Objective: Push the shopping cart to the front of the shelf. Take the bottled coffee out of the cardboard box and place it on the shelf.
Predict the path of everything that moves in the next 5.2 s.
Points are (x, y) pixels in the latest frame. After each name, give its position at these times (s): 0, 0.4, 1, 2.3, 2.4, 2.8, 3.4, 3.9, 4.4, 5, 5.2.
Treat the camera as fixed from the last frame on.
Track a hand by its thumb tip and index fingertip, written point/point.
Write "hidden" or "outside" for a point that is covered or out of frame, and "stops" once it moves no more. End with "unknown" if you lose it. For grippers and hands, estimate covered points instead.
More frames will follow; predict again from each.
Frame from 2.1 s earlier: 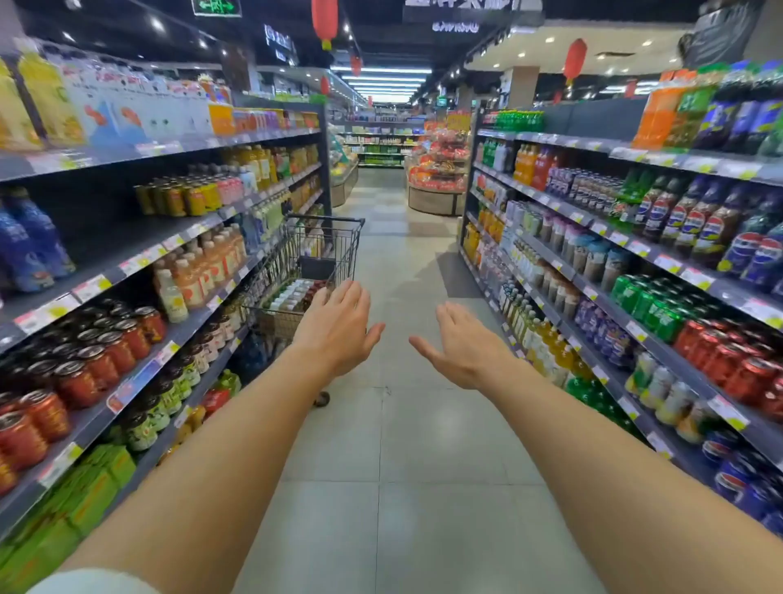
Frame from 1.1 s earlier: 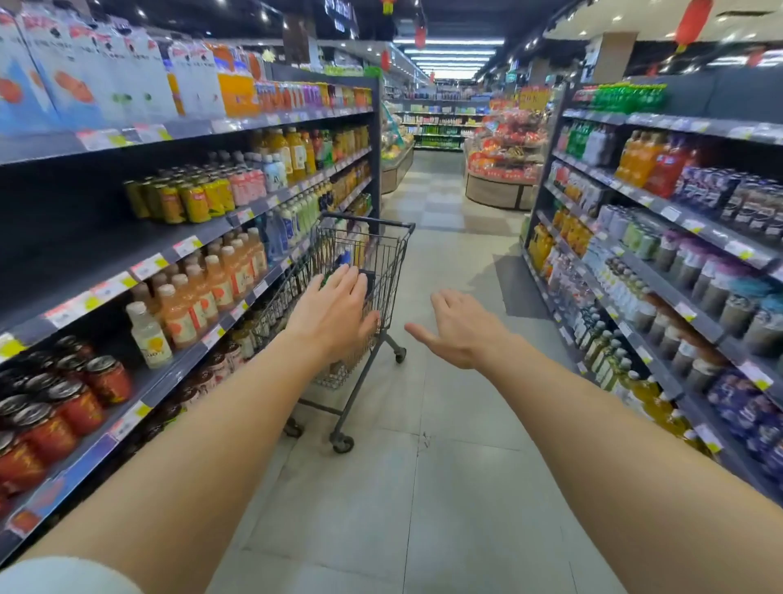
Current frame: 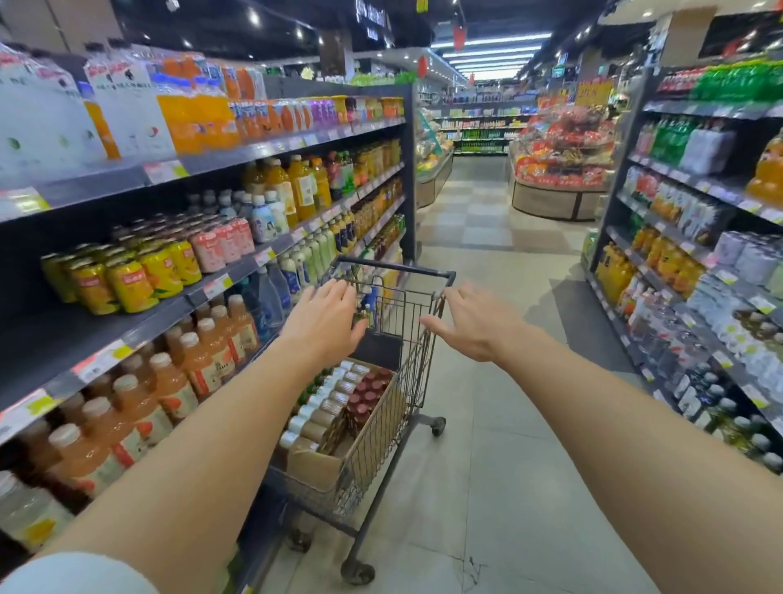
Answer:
green-capped Starbucks coffee bottle: hidden hidden hidden (303, 427) (303, 427) (306, 429) (288, 395) (160, 351) outside outside outside
green-capped Starbucks coffee bottle: hidden hidden hidden (312, 416) (312, 416) (314, 415) (297, 379) (178, 334) (26, 323) outside outside
left hand: (366, 318)/(350, 295) (379, 278)/(363, 256) (337, 282)/(323, 276) (298, 418)/(278, 427) (300, 418)/(276, 426) (309, 417)/(287, 424) (300, 383)/(271, 389) (178, 347)/(129, 336) (16, 331)/outside outside outside
right hand: (424, 314)/(450, 295) (413, 284)/(432, 264) (376, 272)/(385, 260) (308, 410)/(302, 405) (309, 411)/(303, 406) (307, 414)/(304, 407) (297, 387)/(287, 373) (172, 346)/(151, 320) (7, 332)/outside outside outside

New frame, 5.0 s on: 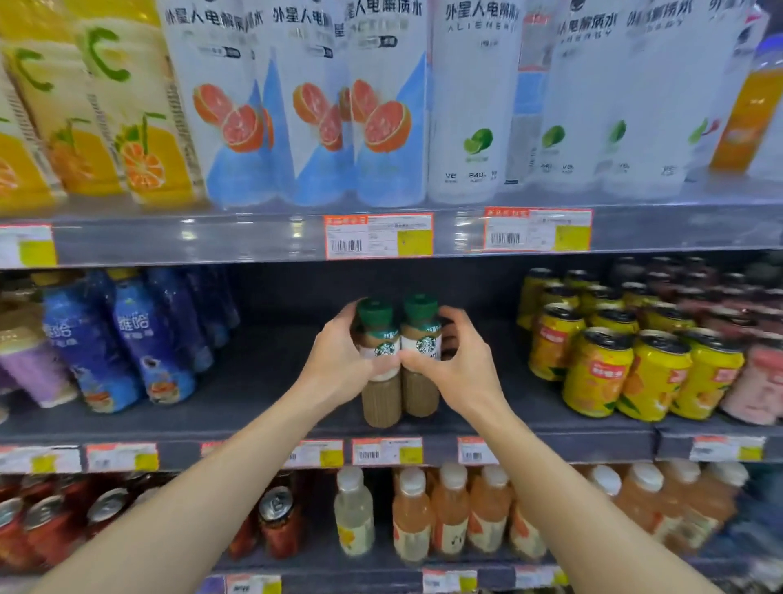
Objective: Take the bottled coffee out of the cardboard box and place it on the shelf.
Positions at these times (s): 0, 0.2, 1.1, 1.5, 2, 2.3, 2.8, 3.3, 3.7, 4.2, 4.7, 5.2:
green-capped Starbucks coffee bottle: (379, 364) (384, 362) (379, 359) (381, 357) (382, 355) (401, 346) (412, 339) (446, 310) (456, 294) stops
green-capped Starbucks coffee bottle: (421, 356) (424, 365) (476, 313) (486, 296) stops
left hand: (405, 357)/(384, 303) (407, 360)/(390, 308) (399, 363)/(377, 326) (400, 361)/(378, 328) (403, 360)/(381, 327) (419, 352)/(396, 319) (432, 340)/(406, 310) (463, 311)/(446, 292) (472, 293)/(456, 276) (474, 295)/(455, 280) (459, 337)/(428, 306) (463, 547)/(417, 479)
right hand: (400, 354)/(429, 308) (402, 360)/(435, 320) (458, 332)/(478, 320) (468, 314)/(487, 302) (467, 312)/(498, 305) (432, 374)/(478, 357) (445, 406)/(482, 368) (442, 404)/(485, 389) (447, 404)/(487, 413) (446, 405)/(490, 415) (450, 407)/(486, 377) outside/(491, 509)

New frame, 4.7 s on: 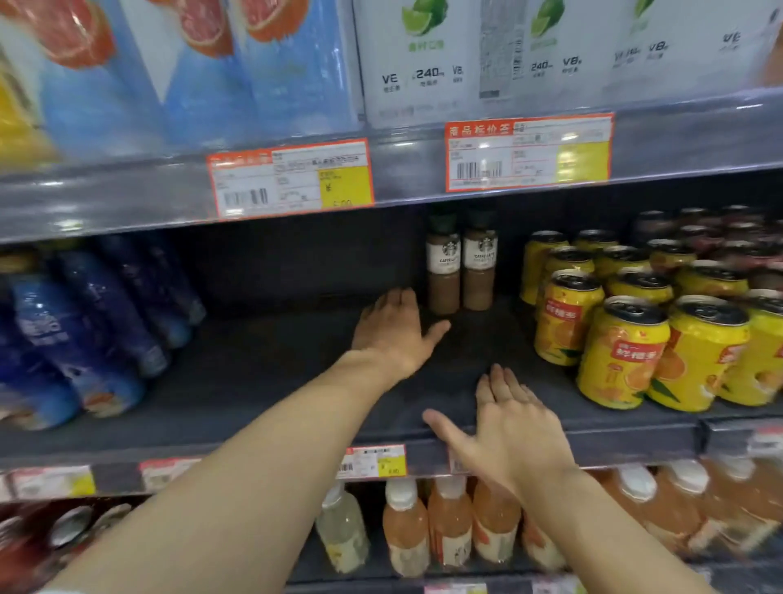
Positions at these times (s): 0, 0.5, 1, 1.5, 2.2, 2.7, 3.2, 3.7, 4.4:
green-capped Starbucks coffee bottle: hidden hidden outside outside outside outside outside (372, 425) (362, 348)
green-capped Starbucks coffee bottle: hidden hidden outside outside outside outside outside (473, 478) (399, 349)
left hand: (447, 318)/(409, 283) outside/(388, 505) outside outside outside outside outside (436, 565)/(376, 411) (361, 364)/(346, 308)
right hand: (432, 407)/(482, 365) outside/(487, 538) outside outside outside outside outside (475, 522)/(510, 423) (387, 348)/(411, 310)

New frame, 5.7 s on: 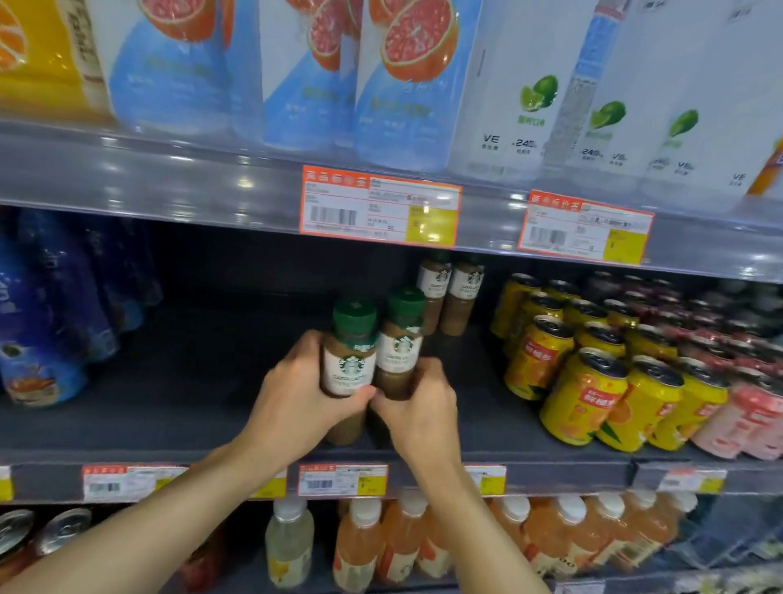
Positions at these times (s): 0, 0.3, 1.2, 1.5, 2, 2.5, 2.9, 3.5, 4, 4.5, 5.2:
green-capped Starbucks coffee bottle: (349, 371) (346, 370) (349, 369) (348, 369) (343, 357) (352, 319) (361, 288) (370, 287) stops
green-capped Starbucks coffee bottle: (398, 352) (393, 306) (402, 289) stops
left hand: (373, 393)/(337, 357) (373, 391)/(336, 360) (375, 390)/(339, 358) (375, 392)/(337, 358) (367, 376)/(330, 346) (374, 336)/(340, 312) (382, 297)/(351, 273) (388, 299)/(377, 272) (377, 326)/(332, 298) (356, 461)/(320, 406) outside
right hand: (370, 392)/(401, 370) (374, 334)/(401, 322) (388, 314)/(411, 303) (391, 306)/(407, 305) (390, 371)/(404, 383) (391, 407)/(419, 379) (402, 401)/(416, 373) (390, 425)/(416, 426) (396, 405)/(420, 378) (377, 470)/(409, 415) outside

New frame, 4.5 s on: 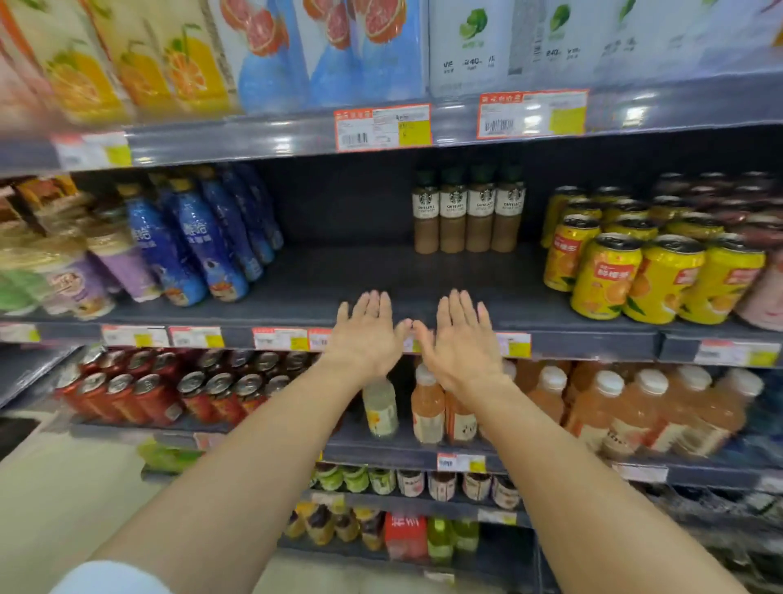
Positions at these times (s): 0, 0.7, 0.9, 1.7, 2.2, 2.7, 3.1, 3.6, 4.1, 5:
green-capped Starbucks coffee bottle: hidden outside outside outside outside outside outside outside (489, 589) (360, 248)
green-capped Starbucks coffee bottle: hidden outside outside outside outside outside outside outside outside (398, 245)
left hand: (404, 318)/(381, 290) outside/(440, 574) outside outside outside outside outside outside/(688, 573) outside/(471, 497) (384, 242)/(362, 214)
right hand: (418, 324)/(447, 296) outside outside outside outside outside outside outside/(762, 563) (534, 584)/(567, 464) (376, 244)/(417, 219)

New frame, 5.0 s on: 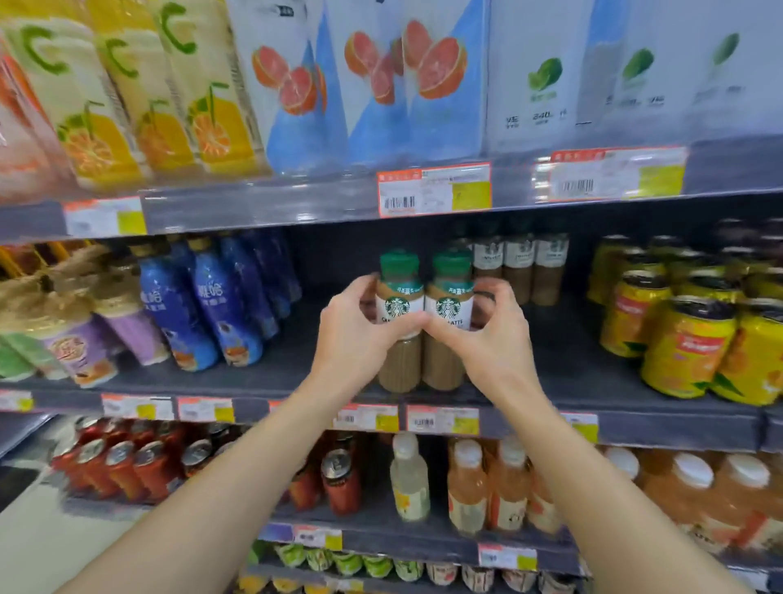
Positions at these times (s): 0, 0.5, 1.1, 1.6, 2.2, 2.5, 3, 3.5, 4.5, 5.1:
green-capped Starbucks coffee bottle: (399, 322) (411, 326) (408, 324) (412, 323) (416, 323) (416, 321) (479, 307) (515, 281) (527, 271) (529, 274)
green-capped Starbucks coffee bottle: (447, 321) (453, 324) (471, 319) (556, 277) (558, 272) stops
left hand: (429, 315)/(400, 281) (434, 328)/(410, 296) (433, 334)/(406, 312) (432, 335)/(406, 313) (433, 336)/(408, 312) (434, 336)/(409, 312) (501, 321)/(472, 300) (538, 283)/(502, 265) (547, 275)/(524, 264) (495, 348)/(458, 331)
right hand: (419, 318)/(464, 284) (429, 326)/(473, 294) (450, 349)/(484, 325) (535, 305)/(567, 290) (535, 292)/(569, 278) (527, 307)/(565, 308) (505, 376)/(551, 347) (505, 369)/(551, 345) (504, 375)/(552, 348) (508, 374)/(548, 352)

